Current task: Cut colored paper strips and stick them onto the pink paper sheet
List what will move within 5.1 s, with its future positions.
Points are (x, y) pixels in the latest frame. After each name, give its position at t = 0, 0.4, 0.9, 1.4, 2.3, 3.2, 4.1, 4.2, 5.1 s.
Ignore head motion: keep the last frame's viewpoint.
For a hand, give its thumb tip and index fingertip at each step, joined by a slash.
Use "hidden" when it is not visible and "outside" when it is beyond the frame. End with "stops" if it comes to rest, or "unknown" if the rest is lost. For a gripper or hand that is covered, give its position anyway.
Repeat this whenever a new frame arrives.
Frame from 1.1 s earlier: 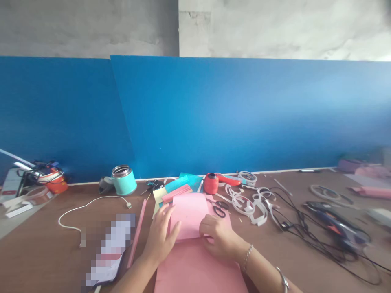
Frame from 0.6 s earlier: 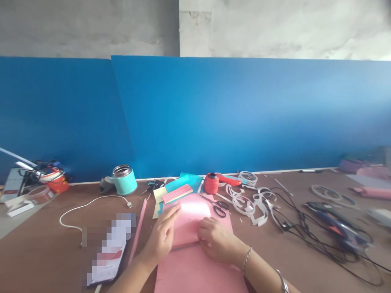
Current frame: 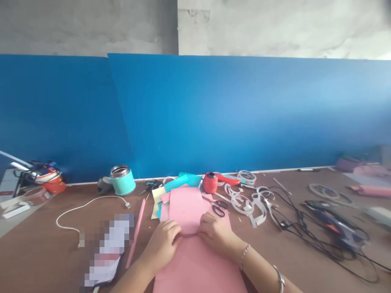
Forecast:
stack of colored paper squares with pink top sheet: (188, 212) (188, 212) (188, 211) (188, 210) (187, 211) (178, 208) (181, 215) (183, 213) (186, 211)
left hand: (178, 236)/(181, 241) (176, 231)/(176, 238) (173, 228)/(173, 235) (173, 228)/(172, 235) (180, 232)/(189, 235) (184, 228)/(180, 240) (176, 236)/(179, 238) (174, 231)/(179, 235) (175, 228)/(175, 235)
right hand: (202, 231)/(199, 238) (209, 230)/(209, 236) (211, 225)/(214, 229) (210, 226)/(215, 227) (208, 235)/(199, 234) (197, 233)/(195, 240) (202, 230)/(201, 236) (203, 227)/(202, 234) (207, 224)/(209, 233)

